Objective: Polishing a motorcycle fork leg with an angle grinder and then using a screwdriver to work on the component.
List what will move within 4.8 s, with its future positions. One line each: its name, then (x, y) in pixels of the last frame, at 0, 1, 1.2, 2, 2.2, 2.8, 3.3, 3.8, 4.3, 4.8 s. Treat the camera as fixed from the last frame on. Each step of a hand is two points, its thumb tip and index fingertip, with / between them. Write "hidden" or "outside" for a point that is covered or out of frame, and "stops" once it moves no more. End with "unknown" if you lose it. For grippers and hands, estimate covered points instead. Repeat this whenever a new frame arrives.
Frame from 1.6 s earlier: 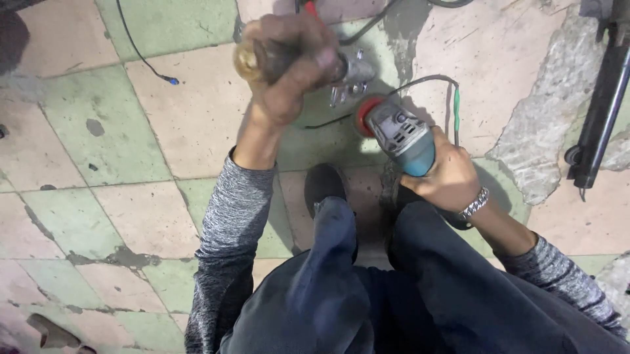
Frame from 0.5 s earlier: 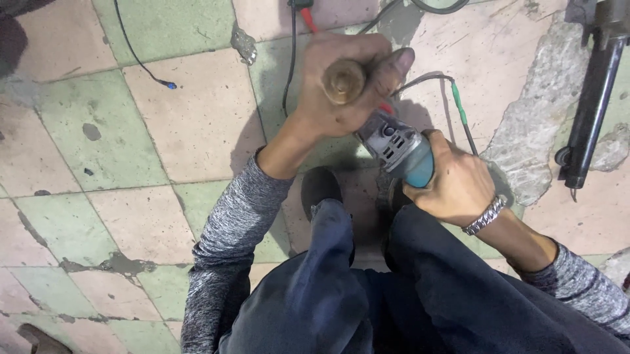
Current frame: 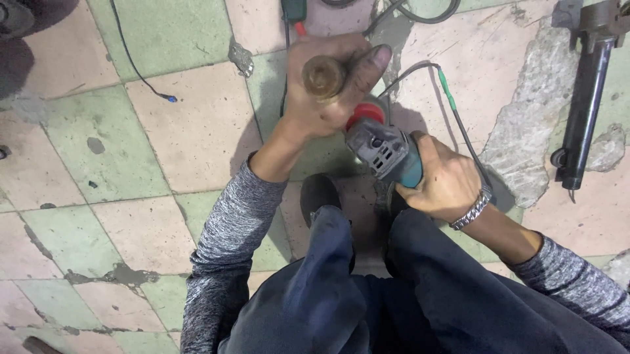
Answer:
teal angle grinder with red wheel: (387, 154) (386, 151) (383, 157) (390, 146) (394, 136) (402, 133) (408, 145) (419, 152) (439, 152) (500, 141)
silver polished fork leg: hidden hidden hidden (332, 94) (341, 105) hidden hidden hidden hidden hidden
left hand: (384, 59)/(373, 79) (376, 52)/(367, 68) (375, 51)/(365, 72) (354, 34)/(345, 32) (356, 29)/(348, 45) (378, 70)/(358, 79) (396, 78)/(369, 85) (430, 108)/(387, 105) (422, 121)/(397, 102) (408, 64)/(390, 47)
right hand: (404, 181)/(418, 135) (407, 184)/(418, 138) (408, 190)/(414, 147) (407, 165)/(420, 130) (410, 164)/(426, 120) (420, 163)/(434, 116) (423, 185)/(441, 129) (427, 196)/(447, 140) (438, 199)/(459, 142) (471, 182)/(510, 125)

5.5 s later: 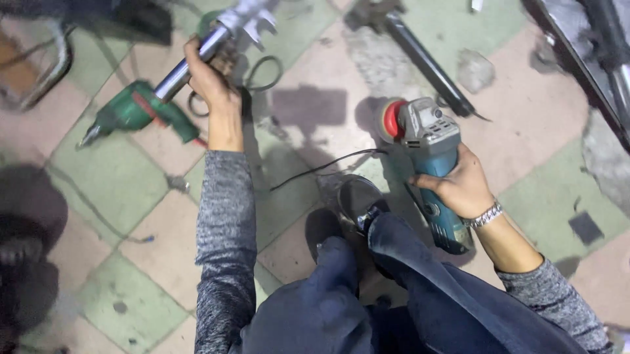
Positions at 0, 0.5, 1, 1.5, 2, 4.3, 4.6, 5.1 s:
teal angle grinder with red wheel: (433, 162) (498, 178) (547, 224) (543, 209) (493, 135) (362, 170) (349, 169) (329, 188)
silver polished fork leg: (217, 39) outside outside outside outside hidden hidden hidden
black and chrome fork leg: (602, 44) (602, 44) (626, 60) (606, 43) (244, 62) (236, 138) (240, 141) (234, 144)
left hand: (191, 43)/(205, 35) outside/(255, 4) (576, 94)/(623, 81) (573, 71)/(609, 62) (192, 35)/(202, 58) (204, 123)/(208, 130) (208, 126)/(213, 131) (217, 124)/(219, 128)
right hand: (416, 183)/(433, 149) (471, 172)/(495, 163) (539, 220)/(542, 212) (537, 216)/(545, 205) (475, 158)/(491, 129) (377, 194)/(378, 157) (366, 193)/(362, 157) (351, 206)/(342, 170)

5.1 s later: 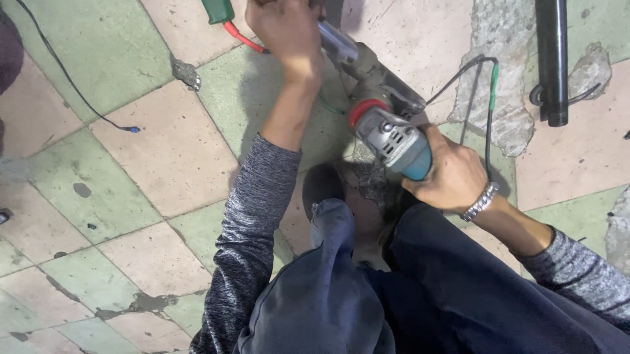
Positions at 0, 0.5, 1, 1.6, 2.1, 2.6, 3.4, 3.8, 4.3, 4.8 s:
teal angle grinder with red wheel: (396, 144) (418, 123) (429, 113) (430, 109) (430, 112) (437, 109) (433, 109) (434, 113) (424, 117) (428, 116)
left hand: outside outside outside outside outside outside outside outside/(289, 6) outside/(293, 0) outside/(298, 18)
right hand: (413, 178)/(424, 130) (428, 164)/(448, 117) (436, 157)/(456, 110) (435, 154)/(459, 103) (437, 154)/(460, 103) (441, 155)/(462, 105) (434, 158)/(455, 112) (434, 160)/(454, 113) (428, 163)/(445, 115) (430, 164)/(447, 116)

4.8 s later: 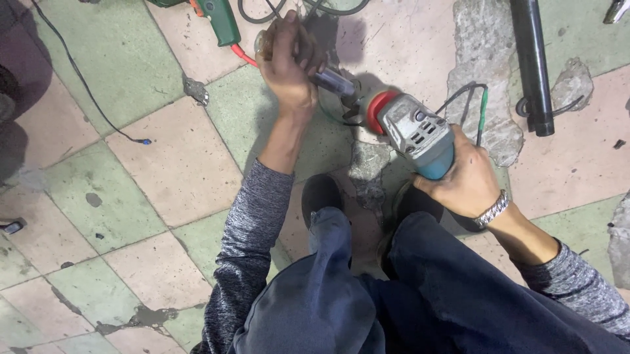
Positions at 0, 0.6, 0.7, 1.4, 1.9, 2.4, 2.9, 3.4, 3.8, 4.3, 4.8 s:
teal angle grinder with red wheel: (417, 135) (416, 134) (419, 135) (424, 136) (417, 144) (429, 132) (415, 151) (413, 153) (418, 153) (419, 153) (414, 159)
black and chrome fork leg: (336, 84) (337, 84) (337, 86) (340, 85) (339, 84) (340, 87) (340, 91) (341, 97) (342, 97) (346, 98) (348, 102)
left hand: (291, 21)/(300, 48) (292, 28)/(300, 29) (292, 30)/(301, 31) (291, 23)/(299, 31) (287, 19)/(296, 37) (292, 26)/(301, 45) (295, 30)/(299, 55) (294, 43)/(302, 36) (293, 44)/(298, 46) (295, 43)/(300, 54) (293, 44)/(303, 49)
right hand: (421, 179)/(435, 135) (419, 179)/(433, 137) (420, 179)/(435, 138) (425, 180)/(440, 138) (422, 186)/(436, 140) (428, 176)/(448, 130) (418, 191)/(431, 151) (417, 193)/(430, 156) (421, 194)/(434, 156) (420, 193)/(434, 155) (411, 197)/(429, 158)

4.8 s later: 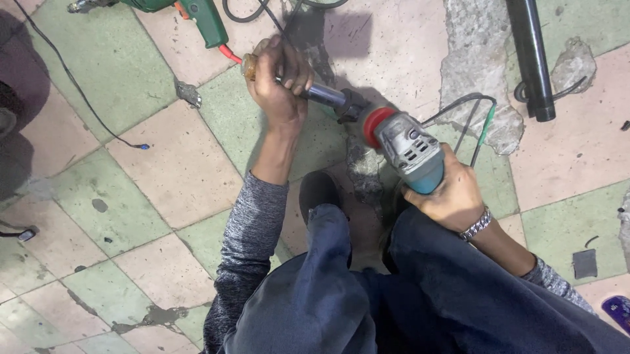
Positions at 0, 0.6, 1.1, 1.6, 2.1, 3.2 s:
teal angle grinder with red wheel: (409, 150) (402, 157) (398, 157) (396, 160) (445, 151) (573, 157)
black and chrome fork leg: (335, 98) (340, 98) (338, 99) (337, 103) (353, 57) (444, 7)
left hand: (275, 46)/(284, 50) (272, 43)/(280, 50) (270, 42)/(279, 42) (268, 46)/(277, 46) outside (462, 221)/(498, 185)
right hand: (410, 189)/(425, 149) (401, 187)/(422, 152) (400, 193)/(417, 153) (399, 194)/(416, 153) (424, 189)/(450, 149) (575, 158)/(566, 133)

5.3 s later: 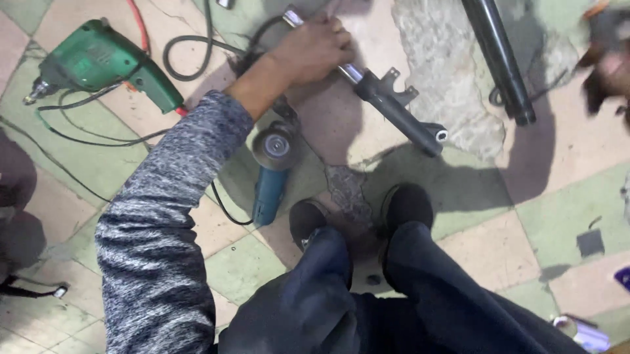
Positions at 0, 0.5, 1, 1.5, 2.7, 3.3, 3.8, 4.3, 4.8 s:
black and chrome fork leg: (362, 83) (380, 114) (378, 145) (377, 153) (378, 158) (378, 157) (376, 155) (374, 145) (371, 142)
black and orange screwdriver: hidden (473, 173) (448, 197) (437, 198) (438, 186) (431, 206) (429, 205) (434, 191) (440, 190)
left hand: (337, 59)/(343, 55) (361, 92)/(375, 96) (399, 178)/(408, 177) (401, 175)/(405, 178) (400, 173)/(406, 177) (400, 177)/(405, 182) (403, 181)/(408, 180) (377, 153)/(380, 148) (374, 145)/(378, 136)
right hand: (586, 90)/(582, 47) (489, 188)/(497, 176) (466, 211)/(469, 213) (453, 211)/(451, 203) (453, 189)/(458, 198) (437, 213)/(437, 209) (440, 217)/(441, 207) (438, 203)/(449, 198) (445, 202)/(454, 197)

